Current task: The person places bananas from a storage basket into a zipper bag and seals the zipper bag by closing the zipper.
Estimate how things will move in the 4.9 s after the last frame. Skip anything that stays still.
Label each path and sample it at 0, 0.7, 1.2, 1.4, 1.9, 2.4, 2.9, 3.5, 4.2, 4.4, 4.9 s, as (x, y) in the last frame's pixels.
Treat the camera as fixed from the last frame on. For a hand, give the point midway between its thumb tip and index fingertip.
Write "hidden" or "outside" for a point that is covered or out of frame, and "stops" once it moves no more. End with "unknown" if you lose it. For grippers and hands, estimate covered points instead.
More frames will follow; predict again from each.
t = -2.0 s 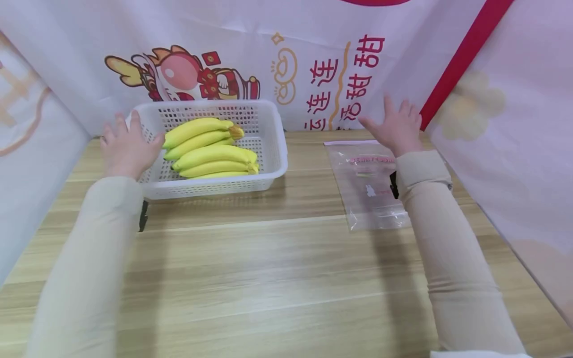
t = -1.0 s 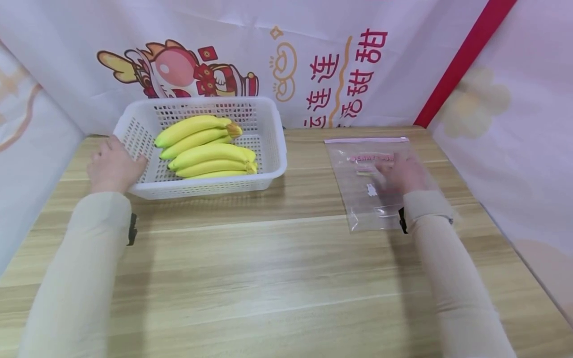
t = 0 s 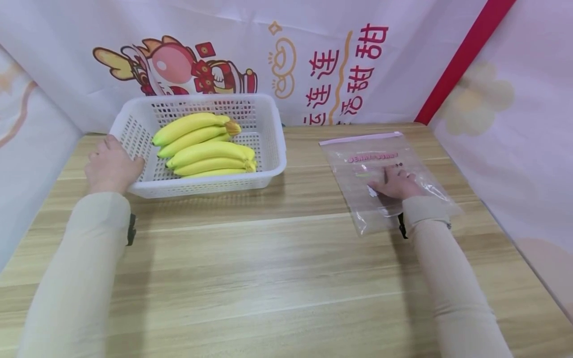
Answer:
clear zipper bag with pink strip: (384, 179) (380, 178) (381, 179) (380, 178) (376, 177) (373, 176) (369, 174) stops
right hand: (374, 175) (368, 176) (372, 179) (371, 182) (370, 182) (368, 182) (368, 179) (361, 181) (359, 177) stops

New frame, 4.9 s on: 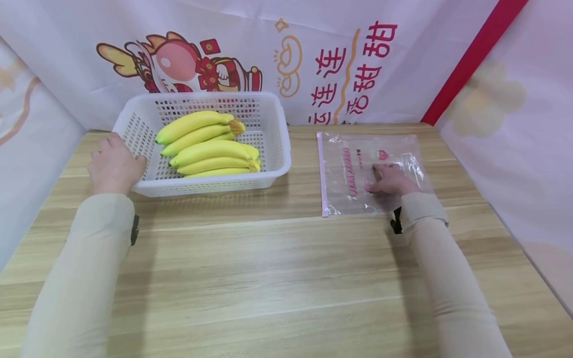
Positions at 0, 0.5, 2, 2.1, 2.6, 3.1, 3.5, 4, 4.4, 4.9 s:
clear zipper bag with pink strip: (373, 173) (372, 172) (374, 168) (374, 168) (375, 166) (380, 157) (381, 153) (379, 146) stops
right hand: (365, 175) (362, 175) (318, 184) (319, 178) (325, 178) (335, 164) (343, 153) (359, 128) (355, 134) (356, 139)

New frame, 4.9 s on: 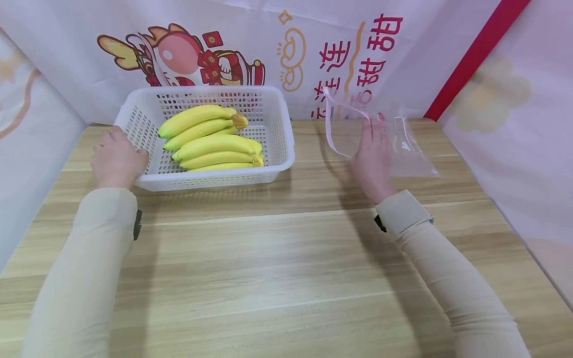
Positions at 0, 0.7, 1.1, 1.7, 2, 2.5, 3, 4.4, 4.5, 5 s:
banana bunch with yellow stem: (218, 152) (218, 152) (218, 152) (218, 152) (218, 152) (219, 152) (222, 152) (223, 123) (227, 119) (258, 117)
left hand: (124, 138) (125, 136) (146, 121) (207, 144) (205, 146) (206, 147) (211, 140) (209, 116) (211, 113) (242, 112)

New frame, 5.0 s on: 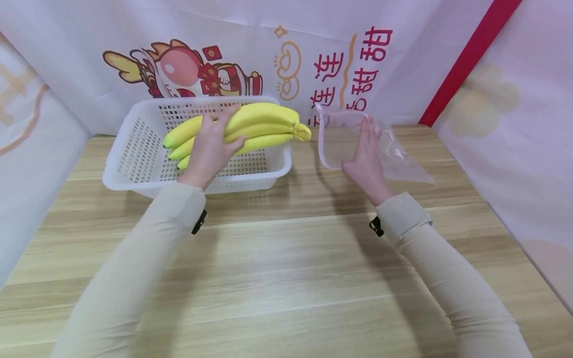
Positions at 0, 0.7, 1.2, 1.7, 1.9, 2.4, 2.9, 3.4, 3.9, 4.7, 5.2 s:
clear zipper bag with pink strip: (373, 147) (370, 144) (368, 142) (367, 142) (366, 142) (366, 141) (366, 138) (366, 138) (364, 140) stops
banana bunch with yellow stem: (255, 125) (299, 122) (311, 125) (319, 131) (324, 133) (325, 135) (331, 139) (333, 139) (340, 143) (350, 158) (350, 158)
left hand: (240, 121) (282, 117) (296, 121) (305, 127) (306, 130) (308, 128) (313, 130) (313, 128) (317, 132) (297, 131) (237, 119)
right hand: (352, 141) (354, 135) (354, 131) (353, 128) (351, 128) (350, 126) (349, 123) (351, 120) (355, 116) (360, 112) (360, 113)

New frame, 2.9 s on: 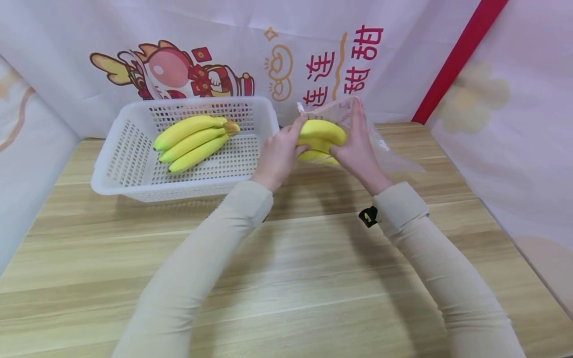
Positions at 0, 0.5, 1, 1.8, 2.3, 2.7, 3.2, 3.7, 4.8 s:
banana bunch with yellow stem: (322, 139) (324, 139) (331, 144) (341, 160) stops
left hand: (305, 130) (305, 128) (308, 132) (288, 132) (228, 120) (182, 123) (171, 132) (174, 139) (181, 143)
right hand: (340, 122) (343, 119) (347, 116) (351, 112) (351, 112) (350, 115) (347, 117) stops

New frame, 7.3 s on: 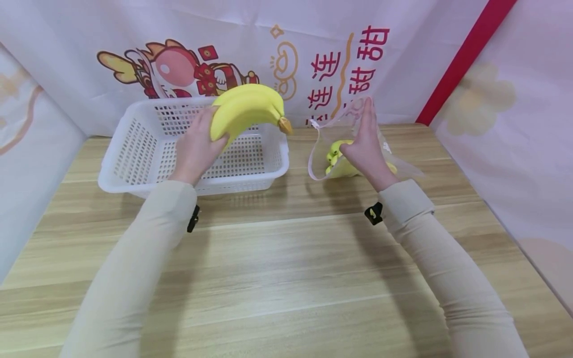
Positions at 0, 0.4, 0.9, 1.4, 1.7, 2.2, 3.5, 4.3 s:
banana bunch with brown stem and green tips: (245, 107) (261, 109) (285, 112) (298, 110) (303, 110) (305, 115) (310, 118) (317, 118)
left hand: (220, 120) (235, 120) (259, 124) (271, 125) (276, 126) (279, 132) (287, 138) (301, 135)

